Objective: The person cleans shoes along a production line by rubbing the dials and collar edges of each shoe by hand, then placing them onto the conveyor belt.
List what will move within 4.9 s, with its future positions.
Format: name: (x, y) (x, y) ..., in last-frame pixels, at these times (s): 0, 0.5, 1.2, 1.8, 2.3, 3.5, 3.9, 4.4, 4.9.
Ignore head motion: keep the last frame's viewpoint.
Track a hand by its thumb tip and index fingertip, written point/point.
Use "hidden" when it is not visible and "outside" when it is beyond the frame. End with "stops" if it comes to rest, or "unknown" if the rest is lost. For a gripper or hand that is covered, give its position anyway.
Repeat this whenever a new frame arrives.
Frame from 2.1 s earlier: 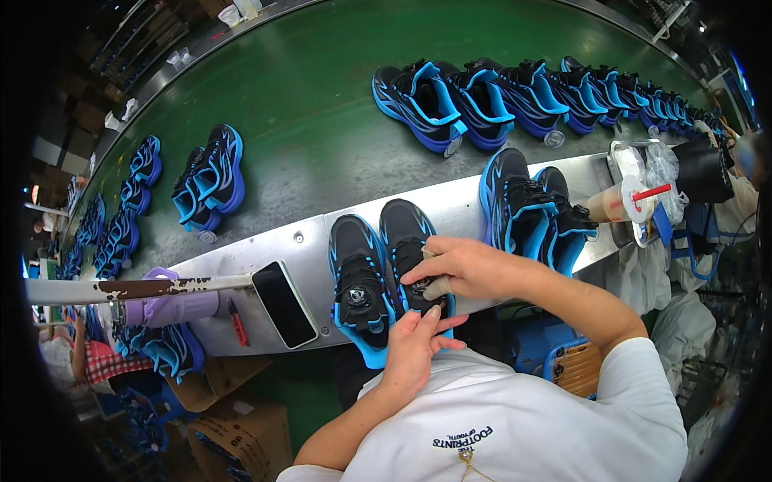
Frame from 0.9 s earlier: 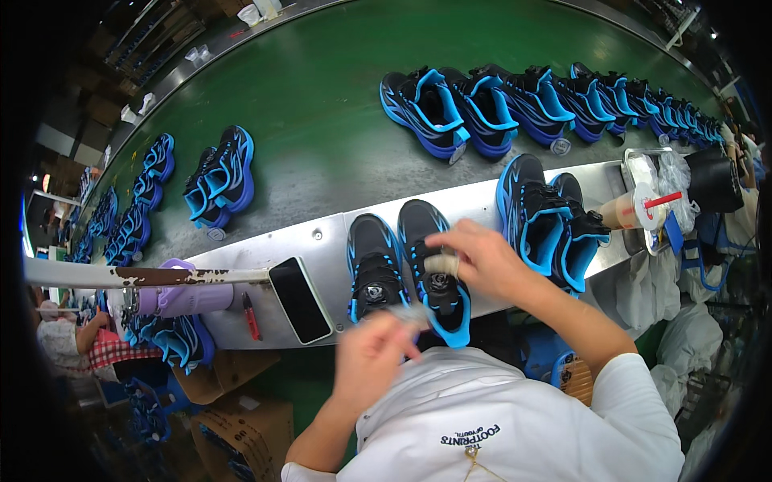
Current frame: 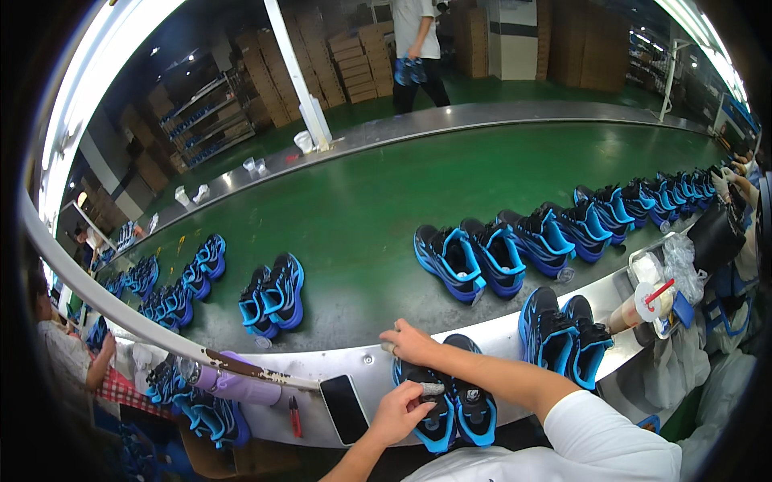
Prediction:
black and blue dial sneaker: (425, 404) (424, 397) (420, 398) (421, 391) (426, 384) (444, 381) (448, 384) (461, 381) (468, 379)
black and blue dial sneaker: (470, 392) (470, 392) (470, 392) (470, 392) (470, 392) (470, 392) (470, 392) (470, 392) (511, 370)
left hand: (438, 407)/(434, 389) (430, 402)/(420, 382) (430, 409)/(428, 384) (404, 421)/(410, 423) (435, 414)/(444, 411) (442, 416)/(458, 415) (459, 387)/(438, 385) (464, 401)/(447, 387) (467, 400)/(472, 381)
right hand: (383, 347)/(382, 336) (383, 338)/(382, 332) (385, 336)/(385, 331) (401, 334)/(398, 329) (441, 399)/(427, 388) (457, 366)/(454, 345) (456, 408)/(447, 371) (470, 407)/(456, 370) (491, 390)/(481, 360)

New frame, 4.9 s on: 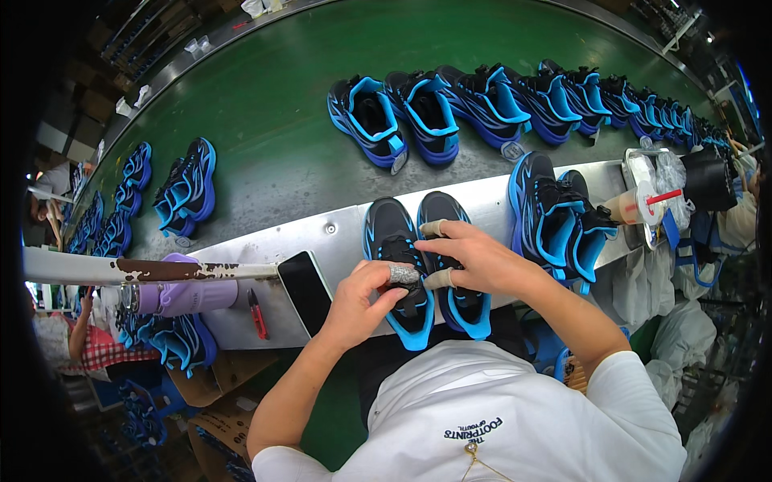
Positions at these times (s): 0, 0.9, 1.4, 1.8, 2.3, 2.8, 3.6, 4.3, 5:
black and blue dial sneaker: (399, 272) (363, 240) (243, 151) (235, 163) stops
black and blue dial sneaker: (455, 265) (432, 242) (287, 138) (299, 137) stops
black and blue dial sneaker: (367, 122) (367, 122) (367, 122) (350, 98) (414, 244) (423, 261) (428, 258) (438, 266) (448, 263)
black and blue dial sneaker: (423, 117) (423, 117) (414, 113) (423, 123) (475, 248) (479, 257) (487, 253) (495, 261) (495, 260)
left hand: (403, 297)/(408, 272) (412, 319)/(406, 291) (274, 173)/(280, 165) (368, 131)/(358, 122) (435, 325)/(424, 314) (414, 272)/(431, 248) (449, 288)/(448, 264) (456, 275)/(452, 262) (473, 273)/(466, 256)
right hand: (432, 285)/(421, 245) (494, 228)/(485, 212) (430, 149)/(431, 129) (437, 153)/(446, 144) (509, 325)/(502, 304) (487, 260)/(467, 226) (485, 311)/(474, 270) (499, 277)/(497, 264) (501, 277)/(487, 251)

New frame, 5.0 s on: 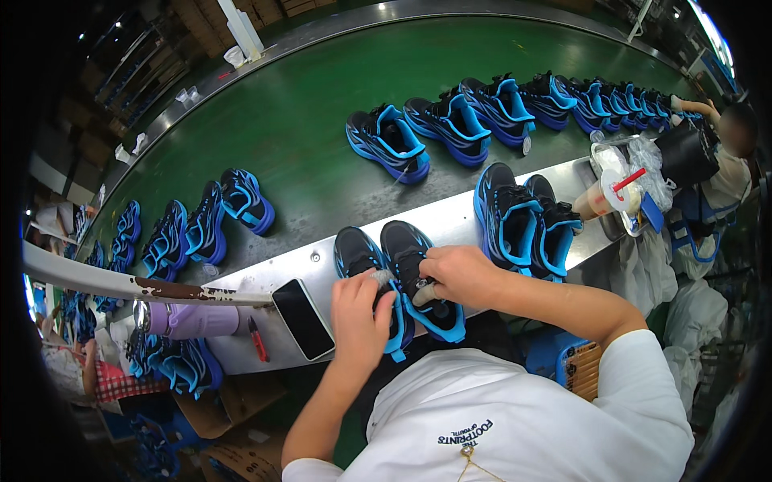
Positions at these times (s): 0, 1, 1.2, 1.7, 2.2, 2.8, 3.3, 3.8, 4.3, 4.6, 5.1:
black and blue dial sneaker: (372, 287) (373, 285) (373, 285) (373, 285) (373, 285) (380, 282) (386, 287) (389, 285) (393, 281) (396, 279) (399, 277)
black and blue dial sneaker: (422, 281) (425, 266) (425, 266) (427, 263) (426, 263) (435, 258) (435, 247) stops
left hand: (389, 294)/(381, 280) (444, 302)/(453, 302) (445, 302)/(454, 304) (445, 302)/(453, 304) (442, 301)/(453, 302) (384, 283)/(373, 270) (395, 295)/(388, 272) (397, 291)/(387, 265) (403, 294)/(400, 269) (408, 290)/(398, 269) (414, 287)/(402, 271)
right hand: (431, 295)/(417, 273) (438, 288)/(430, 275) (441, 290)/(426, 272) (442, 295)/(427, 284) (434, 294)/(427, 275) (405, 239)/(401, 220) (346, 253)/(343, 231) (351, 246)/(348, 230) (352, 243)/(350, 229) (355, 242)/(353, 230) (361, 239)/(359, 230)

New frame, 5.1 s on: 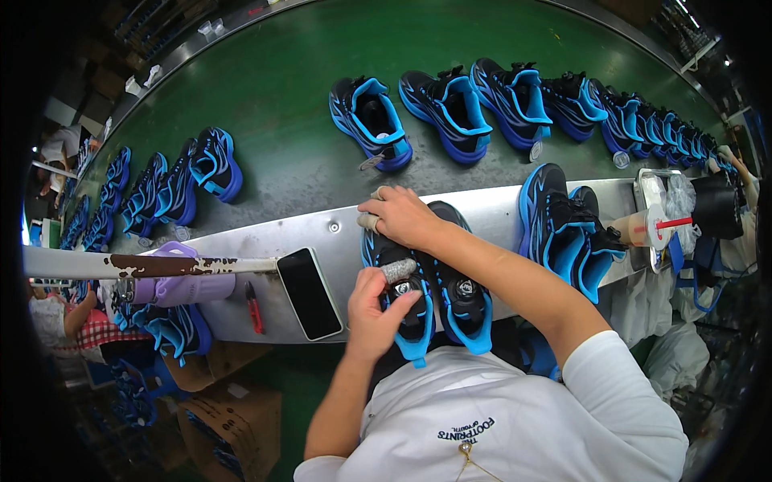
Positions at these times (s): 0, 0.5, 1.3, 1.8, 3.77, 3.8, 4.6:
black and blue dial sneaker: (401, 289) (407, 284) (252, 156) (240, 125) stops
black and blue dial sneaker: (460, 281) (460, 281) (309, 153) (287, 123) stops
black and blue dial sneaker: (370, 124) (370, 124) (370, 124) (398, 155) (436, 293) stops
black and blue dial sneaker: (445, 116) (445, 116) (445, 116) (463, 154) (506, 256) stops
left hand: (417, 295)/(405, 273) (401, 342)/(405, 337) (321, 199)/(311, 185) (421, 176)/(410, 168) (456, 304)/(452, 289) (456, 303)/(453, 287) (463, 295)/(451, 288)
right hand: (364, 221)/(363, 209) (420, 308)/(400, 285) (476, 170)/(475, 151) (482, 170)/(489, 174) (519, 267)/(497, 253) (519, 265)/(498, 253) (515, 262)/(509, 241)

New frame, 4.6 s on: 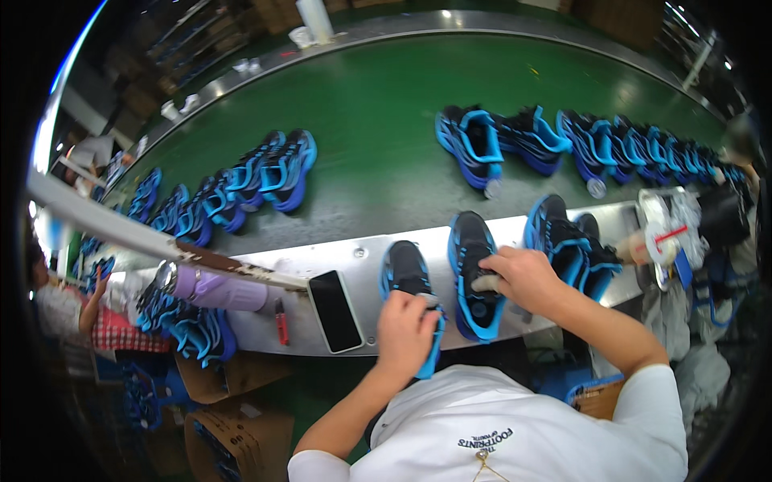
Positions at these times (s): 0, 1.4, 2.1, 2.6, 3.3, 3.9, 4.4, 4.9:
right hand: (485, 285)/(480, 266) (493, 286)/(481, 272) (474, 255)/(471, 236) (392, 272)/(393, 237) (392, 275)/(392, 238) (412, 272)/(403, 249) (431, 322)/(415, 310) (426, 324)/(418, 306)

